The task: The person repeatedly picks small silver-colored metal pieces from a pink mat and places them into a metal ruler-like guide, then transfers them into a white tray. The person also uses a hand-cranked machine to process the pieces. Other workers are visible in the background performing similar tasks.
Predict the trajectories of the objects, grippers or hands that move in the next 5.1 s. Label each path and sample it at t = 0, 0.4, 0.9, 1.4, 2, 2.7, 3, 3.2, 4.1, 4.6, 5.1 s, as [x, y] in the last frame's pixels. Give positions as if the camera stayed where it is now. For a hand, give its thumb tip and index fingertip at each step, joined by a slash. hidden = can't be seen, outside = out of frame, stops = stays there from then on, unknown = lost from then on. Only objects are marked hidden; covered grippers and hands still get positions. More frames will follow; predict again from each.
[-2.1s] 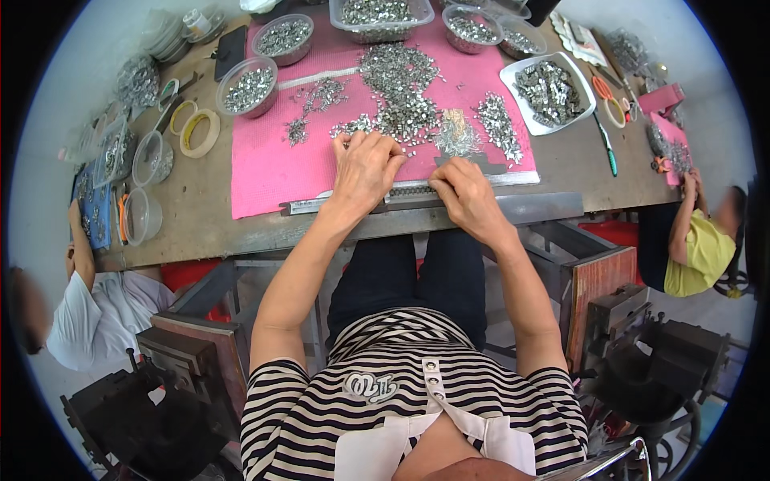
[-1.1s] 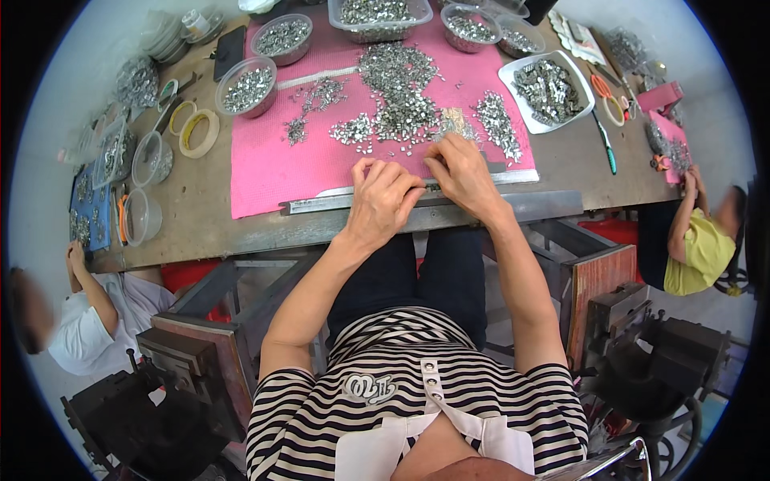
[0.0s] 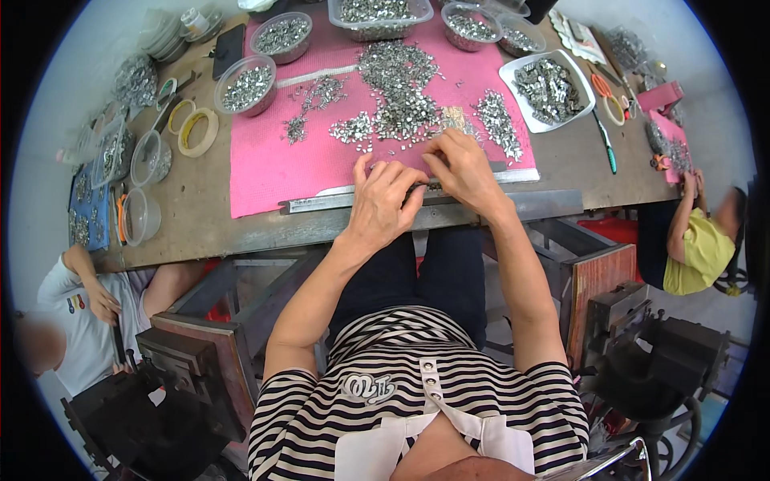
left hand: [421, 189]/[421, 180] [421, 190]/[425, 183] [417, 161]/[414, 132] [368, 185]/[366, 160] [382, 152]/[378, 146] [395, 156]/[390, 151] [398, 164]/[394, 159] [406, 185]/[402, 179] [391, 142]/[391, 135] [393, 141]/[389, 136] [389, 176]/[385, 172]
right hand: [427, 158]/[431, 152] [443, 189]/[447, 182] [437, 160]/[433, 142] [441, 175]/[432, 164] [420, 162]/[425, 156] [420, 188]/[424, 184] [415, 151]/[414, 145] [411, 144]/[413, 141] [423, 155]/[423, 150] [423, 160]/[426, 155] [413, 187]/[411, 177]

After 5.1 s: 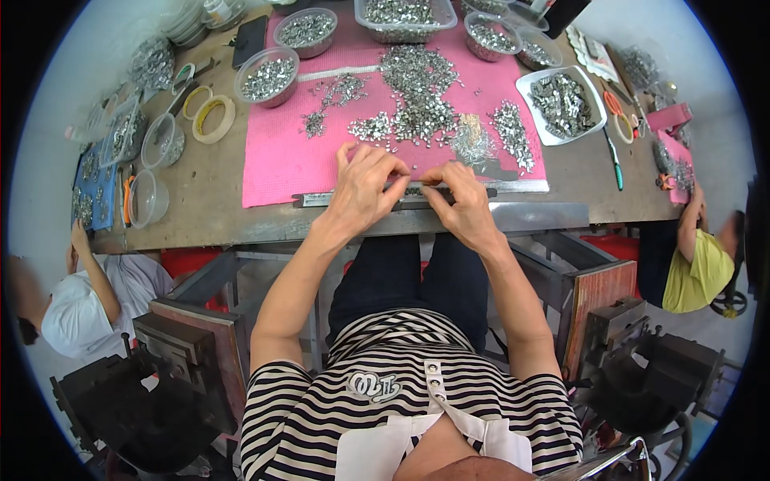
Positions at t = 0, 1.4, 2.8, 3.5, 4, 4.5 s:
left hand: [404, 177]/[400, 173] [402, 185]/[400, 176] [406, 193]/[404, 187] [390, 169]/[388, 163] [398, 192]/[395, 186] [404, 191]/[400, 183]
right hand: [426, 189]/[426, 179] [425, 170]/[425, 164] [449, 173]/[451, 173] [453, 176]/[453, 173] [420, 146]/[422, 143] [462, 174]/[464, 170]

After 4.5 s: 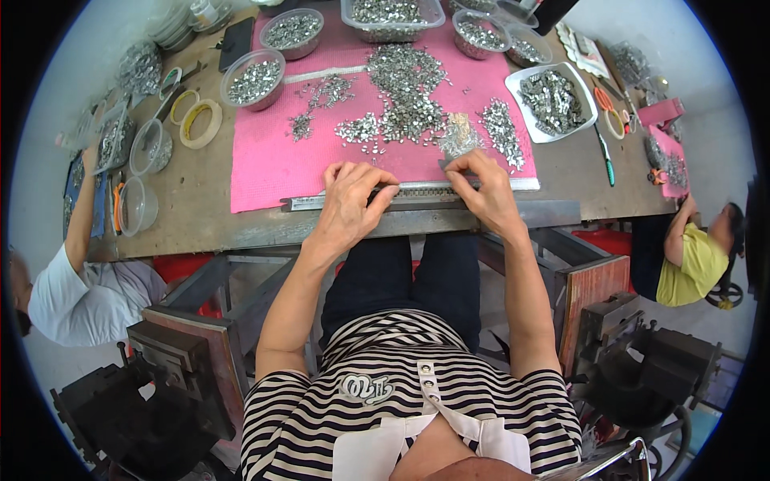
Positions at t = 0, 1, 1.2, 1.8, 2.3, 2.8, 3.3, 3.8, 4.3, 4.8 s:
slotted metal guide bar: [422, 192] [422, 192] [422, 192] [430, 192] [414, 199] [426, 196] [440, 192] [437, 194] [433, 206] [432, 205]
flat ruler-like metal strip: [312, 203] [312, 203] [312, 203] [318, 202] [323, 200] [351, 210] [401, 188] [422, 191] hidden hidden
left hand: [393, 192]/[389, 185] [392, 191]/[390, 184] [393, 189]/[389, 180] [406, 189]/[392, 179] [307, 213]/[295, 192] [365, 221]/[367, 194] [412, 195]/[421, 174] [414, 201]/[422, 186] [413, 216]/[417, 192] [417, 219]/[423, 197]
right hand: [451, 173]/[453, 170] [444, 171]/[449, 168] [423, 146]/[431, 144] [459, 185]/[460, 184] [448, 190]/[452, 187] [464, 179]/[470, 173] [468, 198]/[468, 191] [452, 228]/[459, 216] [495, 134]/[493, 127] [468, 95]/[470, 92]

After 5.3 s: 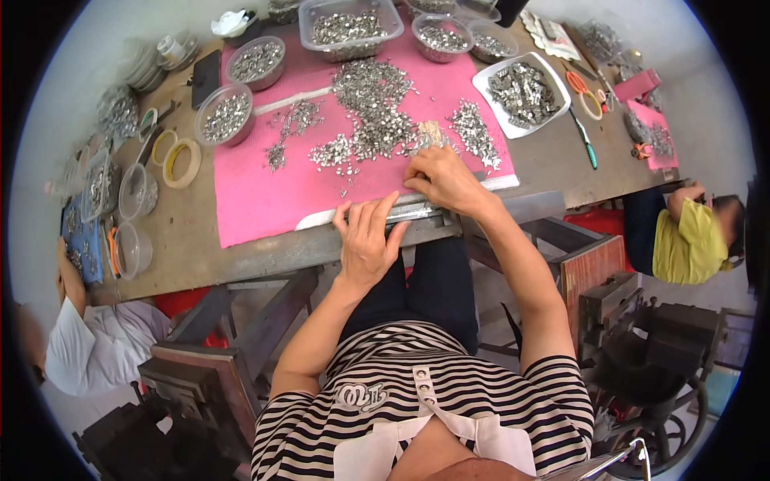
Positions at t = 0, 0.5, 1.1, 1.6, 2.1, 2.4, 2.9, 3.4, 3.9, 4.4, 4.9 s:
left hand: [404, 223]/[394, 195] [405, 220]/[393, 189] [405, 220]/[393, 189] [403, 221]/[392, 191] [401, 224]/[391, 197] [384, 132]/[384, 118] [377, 87]/[374, 85] [388, 182]/[391, 176] [388, 182]/[386, 179] [387, 183]/[385, 180] [404, 200]/[407, 198]
right hand: [408, 183]/[415, 178] [411, 183]/[411, 178] [435, 188]/[436, 183] [435, 207]/[439, 201] [437, 220]/[438, 212] [428, 122]/[428, 119] [411, 102]/[413, 100] [419, 180]/[418, 177] [419, 182]/[421, 177] [430, 209]/[432, 203] [438, 207]/[436, 200]

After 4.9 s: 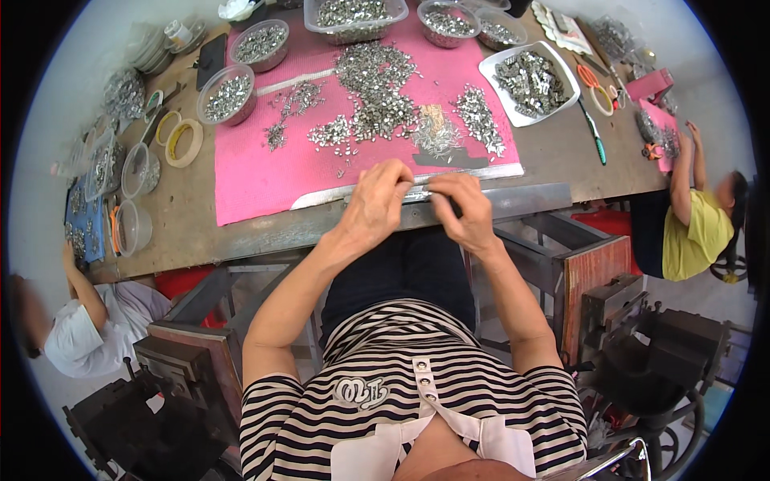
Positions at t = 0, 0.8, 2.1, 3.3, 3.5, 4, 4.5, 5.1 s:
left hand: [403, 184]/[406, 181] [413, 205]/[418, 192] [357, 59]/[355, 59] [395, 165]/[391, 161] [396, 169]/[393, 165] [387, 157]/[388, 150] [397, 164]/[396, 161] [398, 182]/[399, 178]
right hand: [438, 193]/[437, 185] [457, 179]/[454, 173] [431, 176]/[434, 170] [455, 174]/[454, 169] [452, 166]/[452, 159] [441, 157]/[441, 154] [434, 182]/[441, 179] [427, 192]/[435, 189]

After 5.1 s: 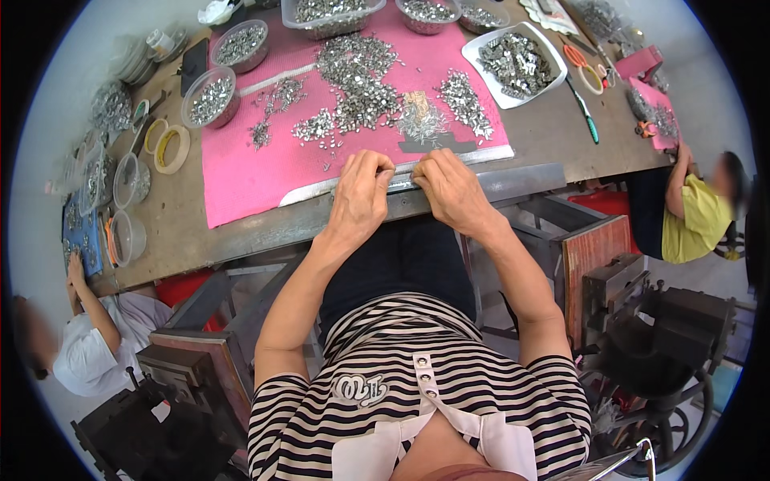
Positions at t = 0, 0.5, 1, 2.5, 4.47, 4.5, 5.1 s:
left hand: [386, 171]/[386, 167] [388, 171]/[389, 168] [393, 177]/[393, 172] [398, 135]/[396, 128] [401, 188]/[399, 175] [401, 187]/[398, 173] [394, 191]/[394, 173]
right hand: [416, 180]/[423, 176] [423, 183]/[425, 178] [421, 185]/[417, 177] [433, 169]/[431, 164] [422, 175]/[426, 172] [420, 177]/[423, 174] [414, 180]/[417, 176]

